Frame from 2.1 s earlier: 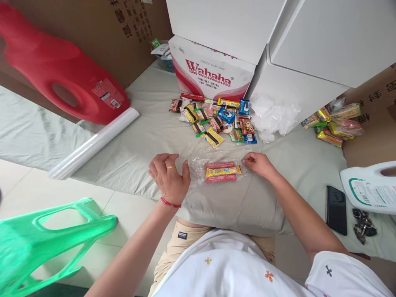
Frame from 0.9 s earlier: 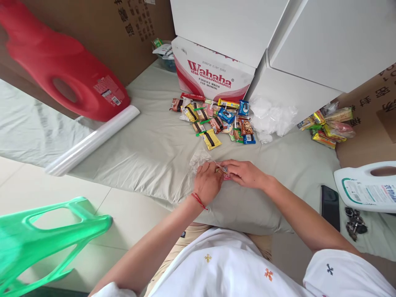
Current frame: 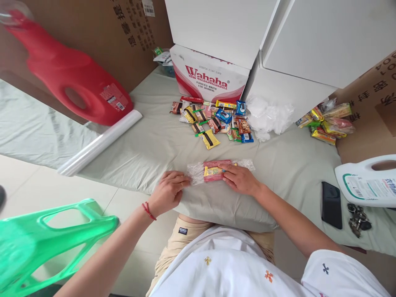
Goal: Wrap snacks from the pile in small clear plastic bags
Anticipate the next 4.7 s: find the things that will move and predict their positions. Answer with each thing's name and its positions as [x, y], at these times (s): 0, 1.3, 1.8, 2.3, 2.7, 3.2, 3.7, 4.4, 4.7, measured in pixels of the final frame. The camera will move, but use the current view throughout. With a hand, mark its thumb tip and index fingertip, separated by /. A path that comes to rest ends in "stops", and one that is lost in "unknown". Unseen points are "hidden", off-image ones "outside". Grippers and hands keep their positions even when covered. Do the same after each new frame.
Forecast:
left hand: [180, 190]/[191, 190] [183, 186]/[187, 189] [200, 170]/[189, 163] [196, 179]/[192, 184] [209, 171]/[208, 175] [212, 173]/[215, 168] [210, 174]/[203, 158] [216, 176]/[221, 166] [216, 176]/[221, 166]
right hand: [225, 179]/[222, 180] [218, 182]/[212, 170] [218, 182]/[212, 171] [217, 183]/[210, 175] [215, 185]/[208, 176] [223, 175]/[217, 170] [213, 168]/[208, 169] [250, 155]/[250, 154] [240, 162]/[242, 163]

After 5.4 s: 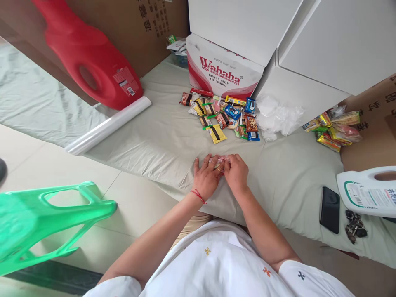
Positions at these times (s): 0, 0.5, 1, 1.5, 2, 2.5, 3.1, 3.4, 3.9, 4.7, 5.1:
red and yellow snack bundle in clear plastic: [221, 164] [226, 164] [228, 166] [223, 168] [216, 170] [214, 166] [226, 169] [223, 180] [227, 182] [254, 190] [287, 158]
left hand: [220, 171]/[226, 163] [217, 175]/[222, 157] [222, 167]/[226, 160] [223, 172]/[224, 158] [213, 179]/[215, 151] [199, 175]/[202, 156] [212, 182]/[210, 156] [220, 178]/[218, 165] [228, 173]/[235, 171] [251, 179]/[251, 180] [215, 189]/[217, 187]
right hand: [228, 159]/[224, 160] [216, 176]/[213, 162] [219, 190]/[214, 175] [227, 171]/[222, 158] [216, 177]/[213, 161] [217, 175]/[214, 159] [226, 170]/[220, 163] [231, 174]/[218, 179] [232, 188]/[223, 185] [262, 192]/[258, 192] unknown

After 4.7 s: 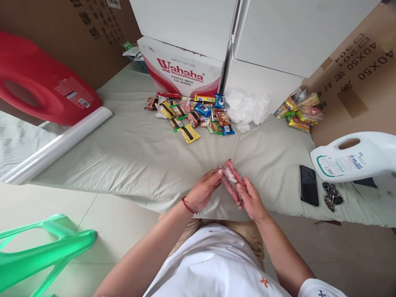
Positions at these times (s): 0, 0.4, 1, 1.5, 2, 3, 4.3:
red and yellow snack bundle in clear plastic: [231, 181] [259, 144] [293, 101] stops
clear plastic wrapping sheet: hidden hidden hidden [238, 108] [229, 134] [256, 176] [210, 175]
spare folded clear plastic: hidden hidden hidden hidden [210, 127] [235, 94] [230, 105]
left hand: [222, 171]/[227, 172] [188, 188]/[193, 186] [165, 195]/[170, 198] [179, 188]/[185, 192] [188, 174]/[190, 169] [234, 94]/[225, 99] [200, 172]/[198, 175]

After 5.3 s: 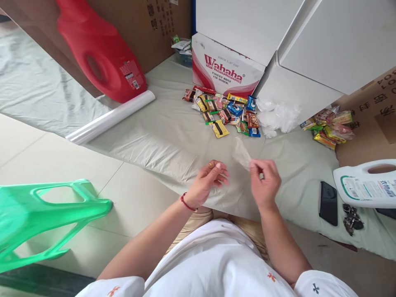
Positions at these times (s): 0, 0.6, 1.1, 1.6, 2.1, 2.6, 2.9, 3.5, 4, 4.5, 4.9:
clear plastic wrapping sheet: [243, 155] [232, 160] [223, 158] [219, 157] [222, 159] [224, 161] [225, 162] [228, 163] [219, 168] [233, 181] [239, 182]
left hand: [222, 163]/[223, 168] [230, 166]/[231, 167] [218, 166]/[208, 155] [230, 169]/[231, 169] [230, 171]/[230, 172] [227, 167]/[223, 169] [232, 169]/[229, 172] [221, 160]/[219, 164] [190, 150]/[185, 154] [211, 141]/[205, 145] [223, 145]/[220, 149]
right hand: [251, 166]/[249, 164] [258, 170]/[251, 170] [245, 170]/[243, 171] [245, 172]/[244, 173] [231, 169]/[232, 172] [233, 170]/[233, 173] [231, 172]/[230, 173] [243, 169]/[242, 172] [250, 191]/[247, 194] [253, 160]/[244, 163] [250, 147]/[244, 154]

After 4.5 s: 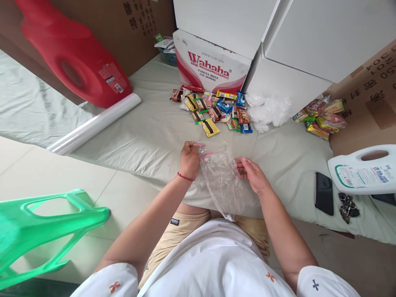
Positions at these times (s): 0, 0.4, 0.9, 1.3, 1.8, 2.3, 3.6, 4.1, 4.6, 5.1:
clear plastic wrapping sheet: [225, 180] [232, 180] [232, 189] [233, 191] [230, 191] [231, 185] [234, 159] [245, 159] [231, 156] [230, 161]
left hand: [200, 141]/[195, 146] [212, 144]/[210, 148] [227, 159]/[225, 161] [234, 157]/[232, 159] [230, 156]/[229, 159] [220, 151]/[218, 156] [220, 155]/[222, 171] [235, 144]/[229, 154] [218, 145]/[215, 152] [201, 144]/[199, 151]
right hand: [244, 157]/[236, 160] [241, 144]/[236, 151] [243, 150]/[237, 153] [238, 159]/[230, 157] [230, 162]/[223, 164] [235, 158]/[230, 162] [242, 141]/[245, 145] [247, 143]/[247, 149] [252, 146]/[254, 150] [261, 145]/[265, 146]

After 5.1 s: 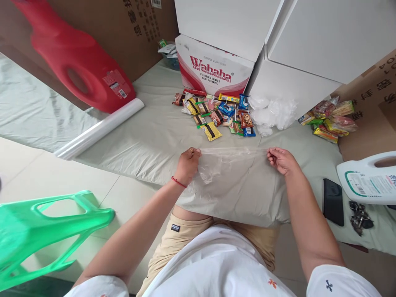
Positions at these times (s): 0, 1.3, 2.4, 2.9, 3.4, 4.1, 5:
clear plastic wrapping sheet: [232, 167] [229, 183] [212, 174] stops
red-brown snack packet: [246, 120] [246, 120] [246, 120] [246, 120] [243, 120] [238, 120] [205, 164]
left hand: [202, 149]/[200, 156] [201, 165]/[201, 170] [207, 167]/[206, 160] [194, 156]/[193, 144] [194, 157]/[192, 144] [194, 157]/[192, 144] [191, 155]/[192, 144]
right hand: [265, 149]/[269, 151] [240, 177]/[238, 169] [190, 138]/[186, 139] [235, 142]/[234, 138] unknown

